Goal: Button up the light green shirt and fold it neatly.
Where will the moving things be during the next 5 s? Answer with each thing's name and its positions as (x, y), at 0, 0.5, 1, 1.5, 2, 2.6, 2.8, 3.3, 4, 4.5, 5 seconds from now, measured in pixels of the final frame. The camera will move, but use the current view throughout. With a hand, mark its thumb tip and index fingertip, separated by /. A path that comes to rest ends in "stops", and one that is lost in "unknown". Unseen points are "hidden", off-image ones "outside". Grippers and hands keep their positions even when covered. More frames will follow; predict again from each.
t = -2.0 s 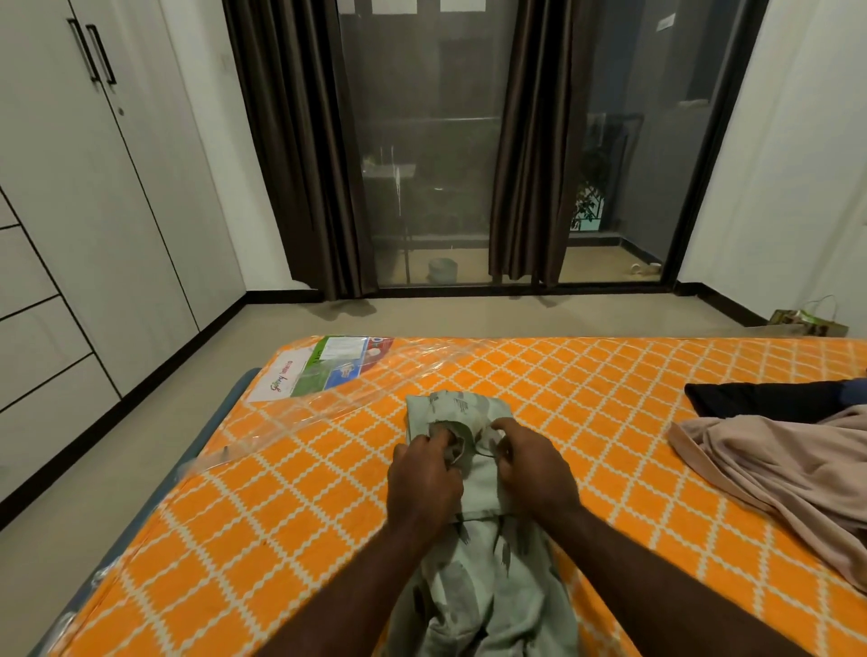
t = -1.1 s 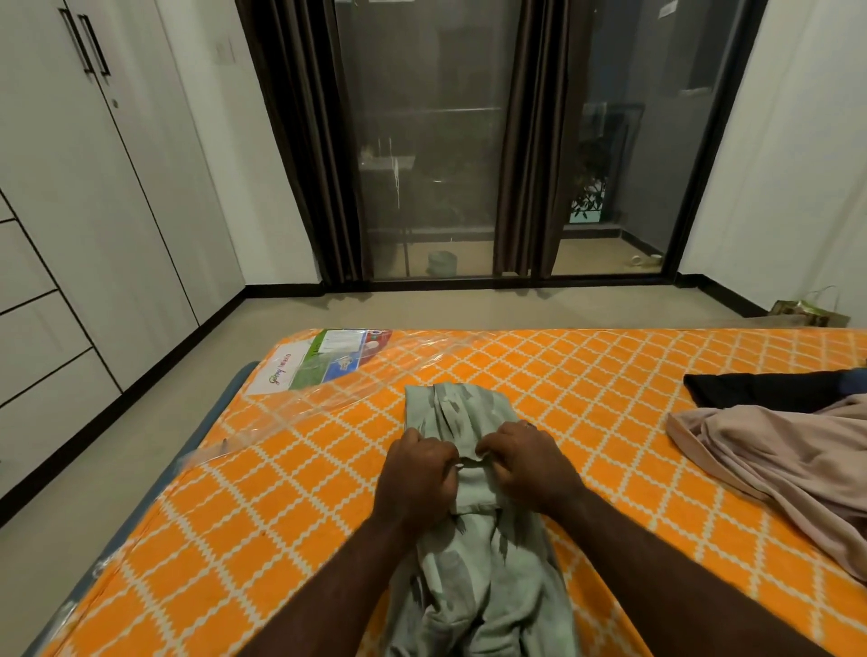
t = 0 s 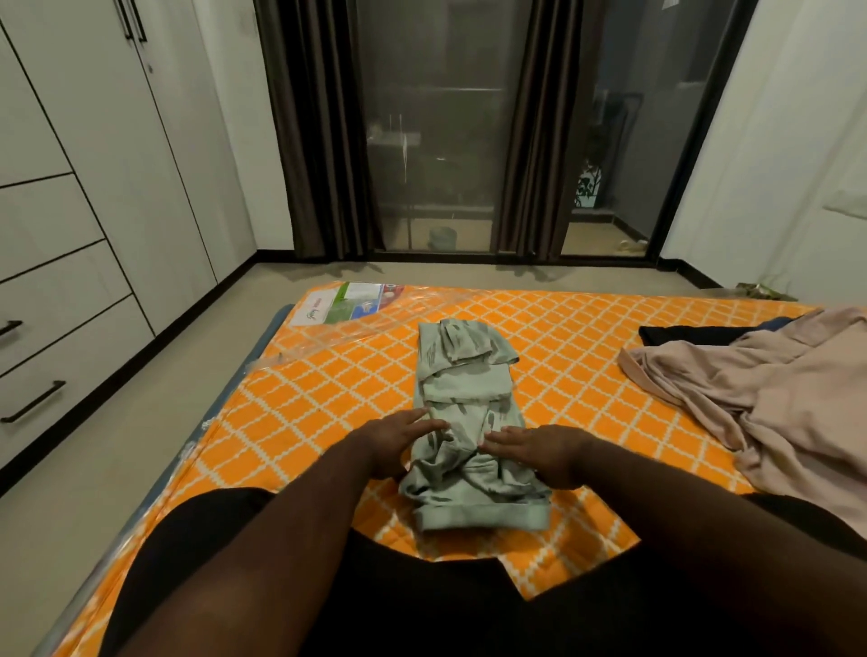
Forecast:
light green patterned shirt: (470, 427) (469, 424) (466, 415) (460, 393) (458, 400) (463, 404) (465, 420) (465, 426) (450, 409) (303, 397) (264, 440)
left hand: (400, 470)/(442, 422) (405, 454)/(449, 431) (428, 437)/(425, 435) (415, 398)/(416, 411) (433, 371)/(432, 378) (422, 360)/(422, 372) (426, 374)/(424, 387) (414, 362)/(383, 383) (431, 370)/(421, 374) (288, 351)/(271, 348) (233, 400)/(188, 388)
right hand: (545, 459)/(481, 442) (525, 468)/(482, 447) (496, 453)/(469, 427) (484, 414)/(473, 394) (491, 366)/(482, 377) (491, 352)/(495, 353) (482, 369)/(502, 377) (493, 359)/(499, 390) (463, 372)/(460, 364) (318, 369)/(323, 358) (262, 405)/(287, 397)

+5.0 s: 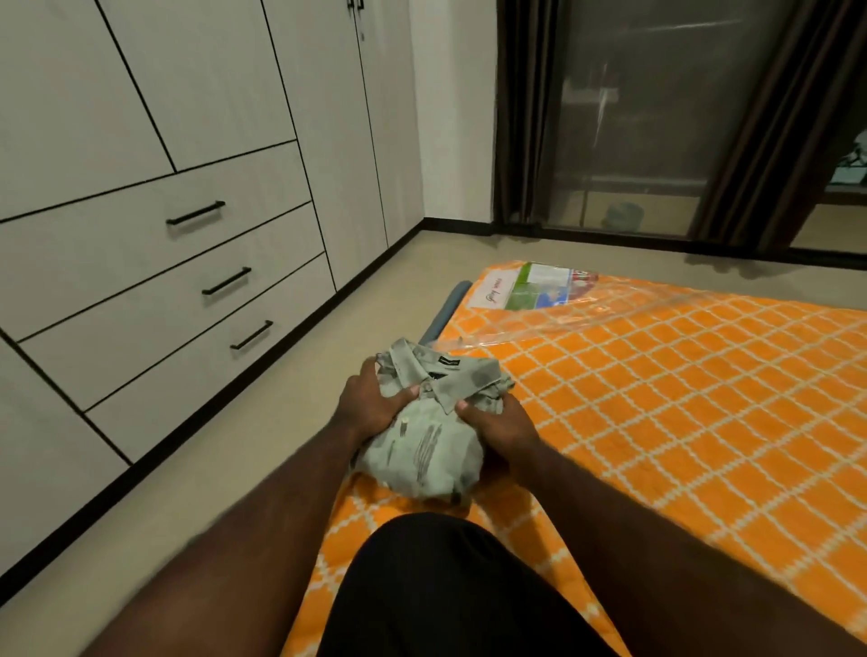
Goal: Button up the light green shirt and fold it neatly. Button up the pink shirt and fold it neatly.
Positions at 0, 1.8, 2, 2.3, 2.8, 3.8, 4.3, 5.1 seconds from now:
light green patterned shirt: (431, 424) (403, 414) stops
left hand: (421, 388)/(377, 364) outside outside (866, 487)/(830, 451) (708, 420)/(713, 418) (530, 377)/(524, 362) (689, 479)/(697, 445) (714, 464)/(712, 495)

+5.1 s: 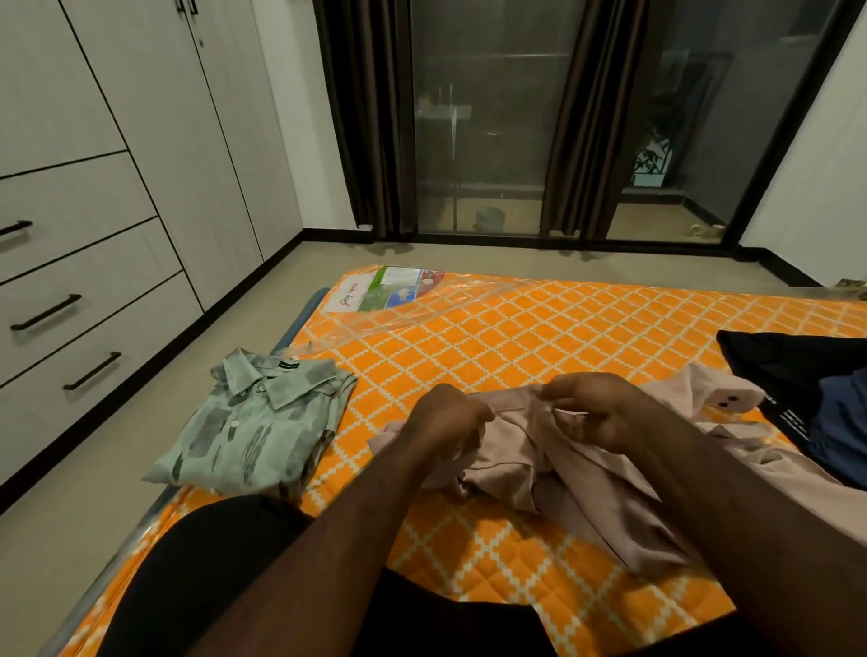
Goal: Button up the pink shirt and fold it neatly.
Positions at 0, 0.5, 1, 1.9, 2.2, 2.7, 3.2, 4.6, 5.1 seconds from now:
pink shirt with dark buttons: (623, 481) (653, 458) (657, 457) (653, 453) (652, 451) (654, 453) (657, 453) (638, 435) (659, 447)
left hand: (484, 414)/(476, 437) (481, 411)/(484, 420) (472, 414)/(484, 417) (483, 401)/(477, 402) (487, 390)/(482, 399) (490, 393)/(486, 405) (495, 375)/(500, 399) (476, 403)/(485, 383) (451, 413)/(454, 398)
right hand: (536, 398)/(543, 395) (502, 413)/(516, 392) (487, 416)/(505, 401) (487, 410)/(505, 388) (489, 404)/(510, 387) (496, 406)/(523, 397) (490, 404)/(505, 398) (522, 359)/(523, 351) (508, 441)/(528, 426)

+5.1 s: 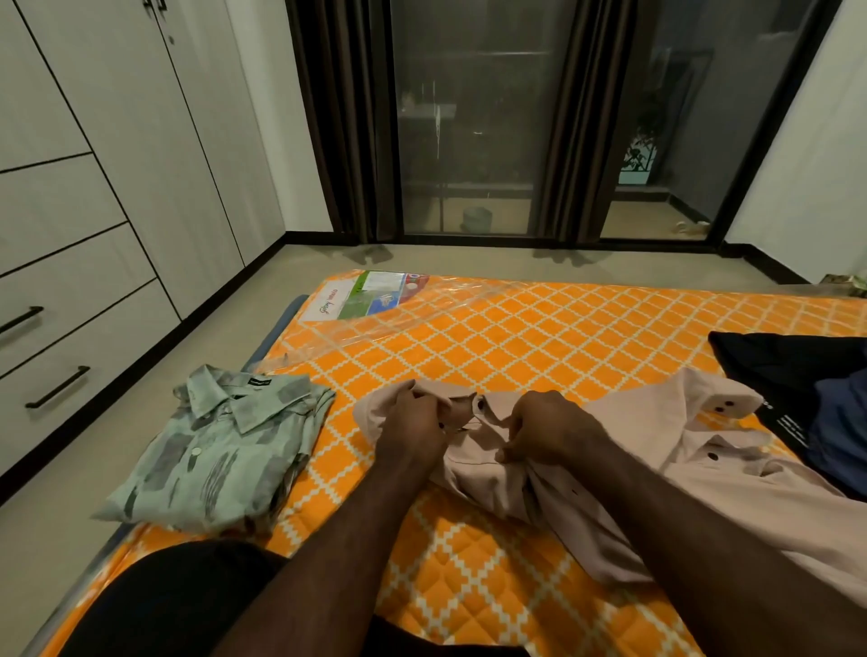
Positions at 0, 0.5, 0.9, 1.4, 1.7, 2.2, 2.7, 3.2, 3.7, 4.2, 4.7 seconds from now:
left hand: (435, 429)/(438, 413) (470, 390)/(457, 389) (484, 391)/(493, 387) (479, 402)/(466, 390) (467, 394)/(462, 390) (458, 389)/(453, 392) (462, 397)/(442, 395) (463, 400)/(451, 393) (463, 396)/(476, 330) (472, 396)/(476, 393) (471, 404)/(471, 408)
right hand: (496, 460)/(517, 442) (504, 391)/(506, 398) (503, 390)/(503, 382) (482, 392)/(489, 389) (493, 388)/(488, 389) (470, 399)/(471, 397) (480, 390)/(490, 376) (470, 402)/(489, 381) (468, 403)/(486, 390) (471, 400)/(483, 384) (484, 404)/(495, 395)

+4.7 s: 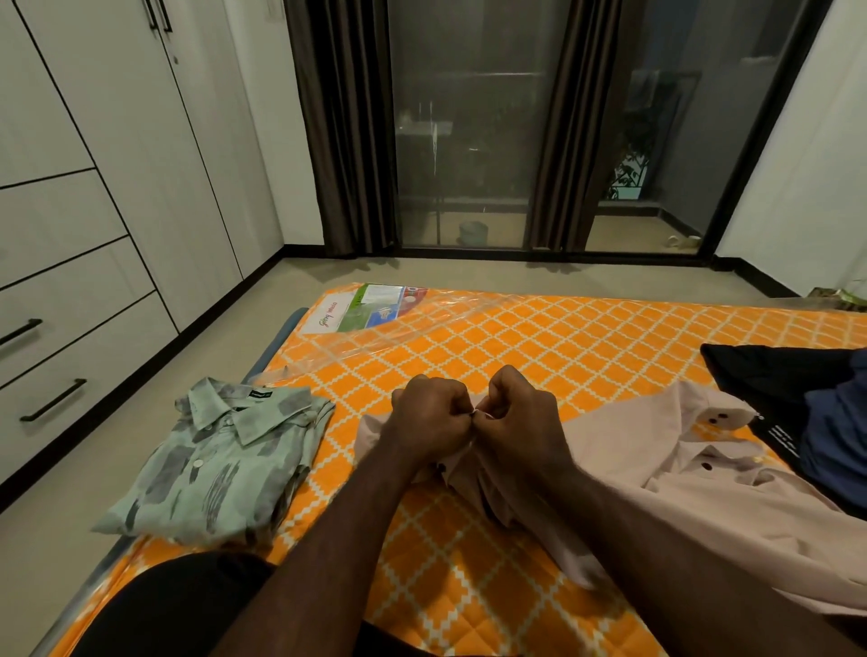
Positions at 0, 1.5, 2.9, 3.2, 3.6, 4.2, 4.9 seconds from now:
pink shirt with dark buttons: (648, 477) (606, 494) (601, 496) (643, 471) (638, 476) (641, 469) (646, 463)
left hand: (470, 416)/(469, 419) (475, 443)/(467, 438) (473, 405)/(483, 397) (476, 410)/(481, 398) (475, 415)/(480, 411) (476, 418)/(467, 409) (477, 426)/(484, 416)
right hand: (482, 416)/(493, 407) (522, 436)/(544, 434) (516, 400)/(519, 382) (497, 409)/(495, 401) (485, 417)/(471, 409) (482, 415)/(486, 398) (491, 430)/(504, 408)

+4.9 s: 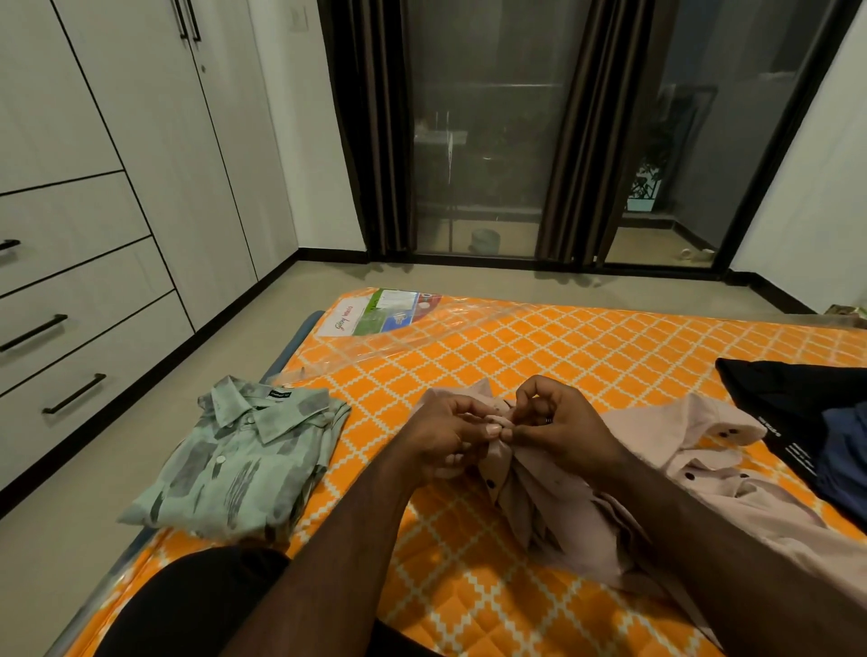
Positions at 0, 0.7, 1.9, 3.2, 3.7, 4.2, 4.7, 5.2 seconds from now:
pink shirt with dark buttons: (664, 474) (659, 479) (616, 499) (655, 480) (659, 482) stops
left hand: (494, 432)/(501, 422) (498, 410)/(497, 418) (481, 419)/(484, 401) (487, 449)/(494, 428) (503, 431)/(508, 415) (494, 430)/(497, 420) (495, 431)/(497, 419) (494, 433)/(487, 419)
right hand: (508, 436)/(522, 415) (503, 421)/(517, 423) (529, 406)/(538, 410) (496, 439)/(507, 428) (515, 423)/(531, 422) (516, 420)/(511, 418) (504, 425)/(496, 416) (498, 437)/(510, 417)

